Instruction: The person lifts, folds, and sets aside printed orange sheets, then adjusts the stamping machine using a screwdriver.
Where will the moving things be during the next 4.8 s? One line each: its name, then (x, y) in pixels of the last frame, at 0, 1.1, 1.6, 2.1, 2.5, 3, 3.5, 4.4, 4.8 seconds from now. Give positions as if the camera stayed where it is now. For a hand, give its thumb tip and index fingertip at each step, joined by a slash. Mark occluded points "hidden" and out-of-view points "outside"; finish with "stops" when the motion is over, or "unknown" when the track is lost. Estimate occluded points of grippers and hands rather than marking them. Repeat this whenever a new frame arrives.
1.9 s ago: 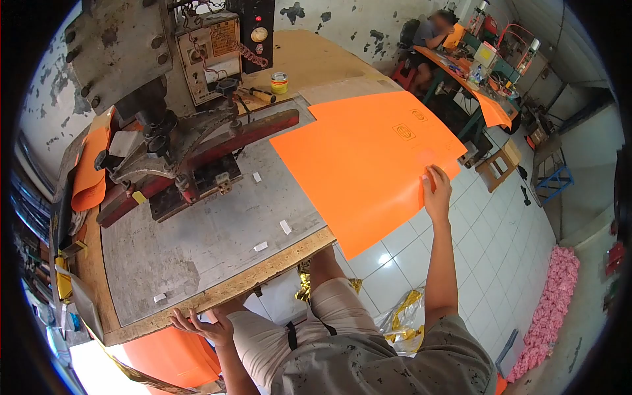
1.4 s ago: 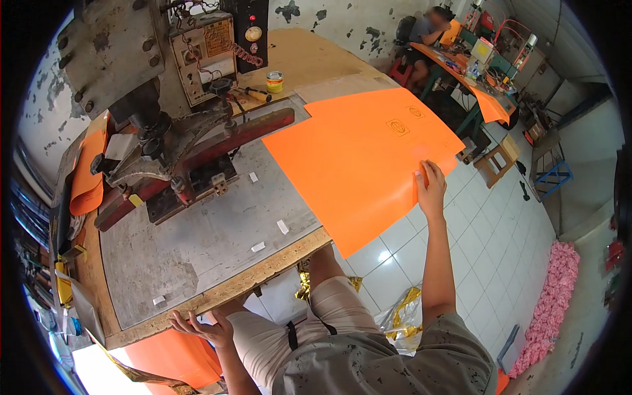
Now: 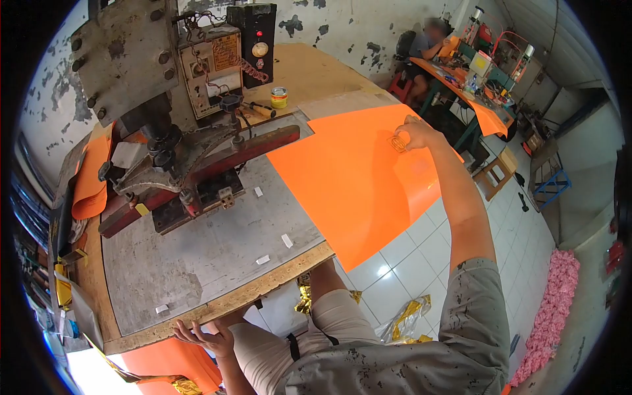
right hand: (409, 152)/(397, 135) (401, 153)/(390, 141) (402, 151)/(392, 141) (400, 148)/(393, 147) (414, 143)/(406, 139) (392, 174)/(393, 169) (394, 174)/(395, 169) (394, 175)/(396, 169) (403, 178)/(400, 172)

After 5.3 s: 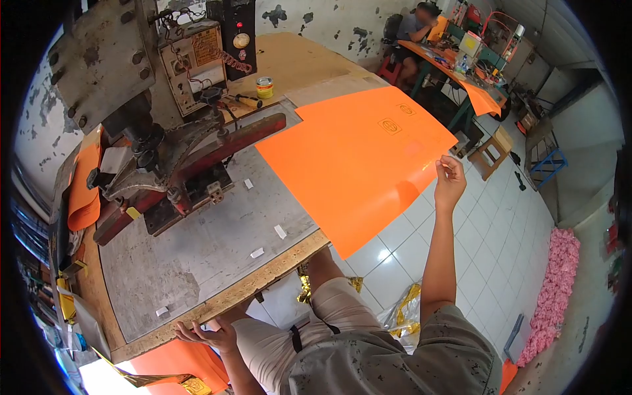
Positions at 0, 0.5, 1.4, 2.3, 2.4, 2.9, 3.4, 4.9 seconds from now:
right hand: (439, 162)/(442, 158) (417, 159)/(417, 152) (401, 158)/(404, 144) stops

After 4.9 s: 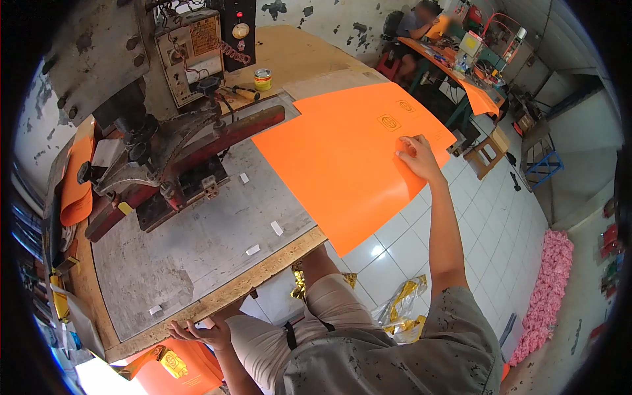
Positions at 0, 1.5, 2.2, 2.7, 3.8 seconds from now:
left hand: (207, 313)/(185, 319) (156, 364)/(132, 333) (194, 327)/(164, 323) unknown
right hand: (399, 154)/(402, 141) (387, 146)/(396, 130) (390, 152)/(399, 140) (402, 144)/(404, 135) (412, 140)/(413, 135)

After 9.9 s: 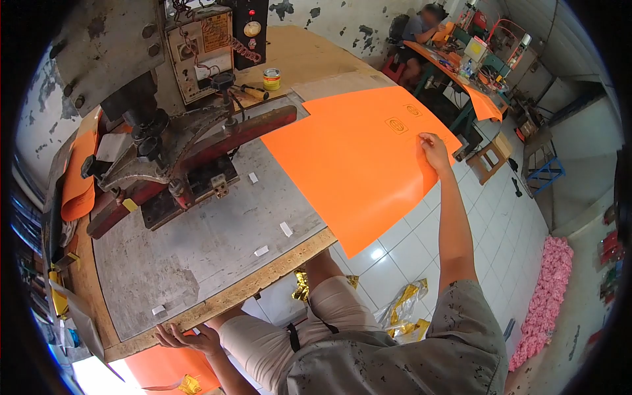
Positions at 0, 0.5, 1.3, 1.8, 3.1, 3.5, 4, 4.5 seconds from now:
yellow and black screwdriver: (253, 92) (253, 92) (253, 92) hidden (273, 41) (263, 24) (282, 25) (248, 302)
left hand: (192, 317)/(170, 325) (193, 317)/(170, 324) (201, 310)/(172, 324) (197, 310)/(177, 323) (192, 329)/(182, 324) (194, 329)/(180, 326) (195, 330)/(185, 324) (190, 328)/(175, 324)
right hand: (423, 141)/(420, 136) (425, 142)/(421, 137) (274, 98)/(274, 89) (305, 91)/(303, 91) (270, 36)/(276, 35) (257, 25)/(264, 27) (280, 20)/(284, 27) (292, 284)/(291, 261)

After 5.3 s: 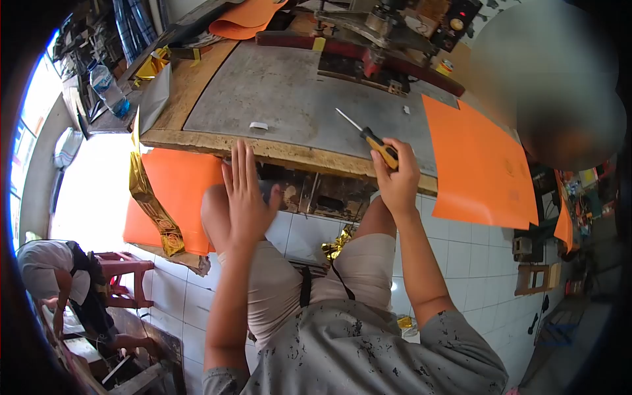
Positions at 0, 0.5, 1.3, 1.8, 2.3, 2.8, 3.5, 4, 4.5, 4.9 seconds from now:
yellow and black screwdriver: (372, 139) (371, 128) (368, 136) (365, 131) (359, 138) (353, 142) (343, 131) (346, 126) stops
red plastic stool with taped black cushion: hidden hidden (300, 299) (302, 286) (304, 278) (301, 283) (298, 285) (298, 285) (297, 285) hidden
left hand: (274, 186)/(254, 151) (312, 268)/(306, 253) (303, 289)/(306, 266) (303, 284)/(309, 259) (296, 287)/(307, 273) (280, 294)/(284, 271) stops
right hand: (376, 153)/(387, 142) (375, 150)/(385, 137) (374, 153)/(383, 140) (377, 155)/(385, 137) (380, 158)/(381, 141) (361, 148)/(376, 132) (348, 139)/(365, 122) (353, 135)/(369, 117) stops

